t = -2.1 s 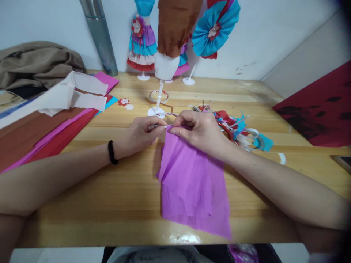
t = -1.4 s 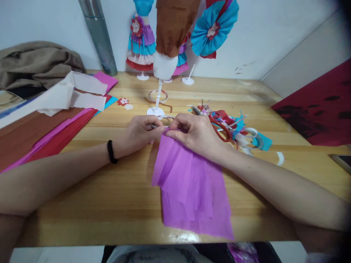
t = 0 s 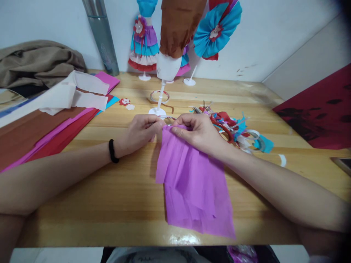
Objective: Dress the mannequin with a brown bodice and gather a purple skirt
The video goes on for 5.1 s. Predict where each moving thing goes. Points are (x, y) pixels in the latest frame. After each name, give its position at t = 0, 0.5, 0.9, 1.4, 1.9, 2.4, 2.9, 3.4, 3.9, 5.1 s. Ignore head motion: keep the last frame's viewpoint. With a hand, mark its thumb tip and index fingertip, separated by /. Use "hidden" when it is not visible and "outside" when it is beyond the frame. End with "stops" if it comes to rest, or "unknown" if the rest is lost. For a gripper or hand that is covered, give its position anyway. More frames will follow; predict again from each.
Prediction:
pleated purple crepe paper sheet: (185, 169) (185, 170) (182, 170) (179, 170) (177, 170) (178, 170) (178, 169) (179, 169) (179, 169) (174, 169)
left hand: (164, 124)/(157, 136) (166, 129)/(163, 134) (165, 128)/(164, 134) (168, 130)/(167, 133) (165, 129)/(166, 132) (166, 129)/(167, 133) (169, 131)/(167, 135) (171, 131)/(168, 136) (162, 131)/(166, 133) (167, 129)/(167, 135)
right hand: (169, 128)/(174, 133) (168, 131)/(173, 135) (166, 132)/(171, 137) (168, 131)/(172, 136) (168, 133)/(170, 141) (169, 132)/(172, 136) (169, 131)/(176, 133) (167, 130)/(177, 132) (168, 128)/(178, 131) (166, 131)/(171, 132)

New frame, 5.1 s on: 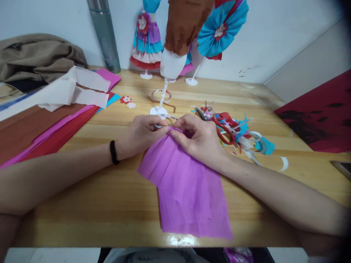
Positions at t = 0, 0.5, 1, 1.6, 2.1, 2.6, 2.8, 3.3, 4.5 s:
right hand: (168, 131)/(174, 131) (171, 129)/(176, 126) (169, 128)/(178, 134) (170, 130)/(173, 136) (168, 128)/(179, 134) (169, 128)/(181, 135) (169, 129)/(182, 136) (172, 129)/(182, 136) (171, 128)/(180, 130)

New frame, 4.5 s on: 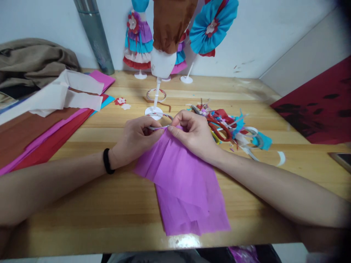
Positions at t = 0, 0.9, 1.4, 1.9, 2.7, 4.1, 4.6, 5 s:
pleated purple crepe paper sheet: (174, 167) (172, 167) (173, 167) (174, 165) (174, 168) (169, 163) (184, 167) (181, 162)
left hand: (164, 130)/(161, 133) (161, 128)/(160, 131) (162, 129)/(160, 133) (164, 130)/(161, 134) (166, 133)/(164, 138) (158, 125)/(152, 137) (158, 124)/(149, 139) (161, 124)/(150, 140)
right hand: (165, 128)/(174, 130) (164, 131)/(169, 135) (165, 129)/(171, 132) (166, 129)/(173, 131) (164, 132)/(167, 133) (164, 125)/(171, 117) (178, 135)/(191, 126) (177, 137)/(187, 133)

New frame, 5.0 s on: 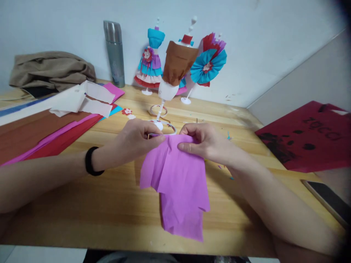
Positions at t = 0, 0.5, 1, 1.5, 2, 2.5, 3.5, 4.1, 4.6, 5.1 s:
pleated purple crepe paper sheet: (177, 169) (180, 170) (174, 170) (175, 170) (174, 170) (172, 171) (172, 157) (169, 156) (166, 157) (165, 158)
thin white tape roll: (163, 129) (163, 132) (163, 128) (164, 128) (164, 128) (163, 129) (169, 117) (169, 118) (167, 120) (166, 122)
left hand: (164, 136)/(153, 148) (163, 137)/(156, 149) (163, 137)/(157, 147) (164, 139)/(156, 148) (164, 140)/(161, 149) (165, 141)/(164, 148) (170, 142)/(170, 141) (171, 134)/(172, 133) (169, 131)/(164, 139) (166, 128)/(160, 139)
right hand: (175, 148)/(183, 146) (172, 141)/(184, 148) (168, 141)/(173, 147) (165, 140)/(178, 150) (165, 140)/(182, 150) (167, 141)/(169, 134) (174, 126)/(180, 129) (173, 129)/(178, 132) (172, 129)/(176, 133) (170, 131)/(175, 134)

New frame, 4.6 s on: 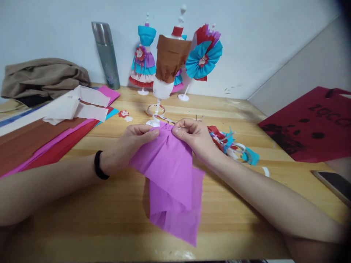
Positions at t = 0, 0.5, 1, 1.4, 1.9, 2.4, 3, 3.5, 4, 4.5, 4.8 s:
pleated purple crepe paper sheet: (166, 159) (164, 160) (162, 162) (164, 162) (168, 159) (171, 157) (173, 156) (172, 154) (172, 154) (172, 154) (172, 157)
left hand: (166, 132)/(161, 140) (162, 128)/(158, 141) (161, 130)/(155, 141) (162, 130)/(154, 135) (167, 136)/(163, 138) (169, 145)/(166, 141) (170, 152)/(169, 149) (167, 151)/(169, 146) (167, 144)/(166, 145) (168, 146)/(166, 140) (168, 148)/(165, 146)
right hand: (169, 129)/(174, 133) (167, 131)/(173, 134) (165, 134)/(171, 136) (166, 133)/(171, 137) (170, 128)/(175, 132) (172, 126)/(176, 130) (173, 125)/(177, 129) (173, 124)/(178, 128) (175, 123)/(179, 128) (173, 125)/(177, 129) (172, 126)/(176, 129)

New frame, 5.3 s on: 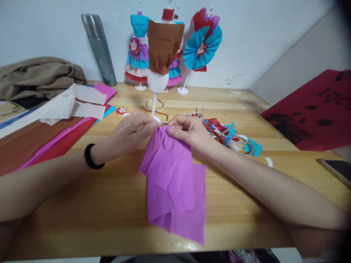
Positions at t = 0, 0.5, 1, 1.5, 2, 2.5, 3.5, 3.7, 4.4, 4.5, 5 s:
pleated purple crepe paper sheet: (169, 162) (171, 170) (174, 173) (169, 174) (168, 176) (170, 173) (173, 173) (175, 170) (177, 173) stops
thin white tape roll: (161, 124) (158, 131) (156, 130) (155, 130) (149, 126) (152, 125) (152, 125) (152, 126) (155, 132) stops
left hand: (159, 124)/(148, 134) (164, 129)/(142, 142) (163, 132)/(141, 141) (159, 134)/(143, 143) (155, 137)/(146, 147) (156, 133)/(145, 144) (155, 131)/(144, 141) (156, 130)/(141, 140) (158, 134)/(141, 142) (159, 134)/(142, 142) (156, 132)/(141, 141)
right hand: (164, 131)/(168, 132) (162, 139)/(163, 135) (166, 139)/(163, 130) (161, 142)/(162, 134) (159, 148)/(158, 135) (162, 134)/(173, 139) (161, 138)/(167, 143) (161, 137)/(171, 141) (162, 146)/(163, 145) (162, 145)/(164, 146) (161, 143)/(171, 148)

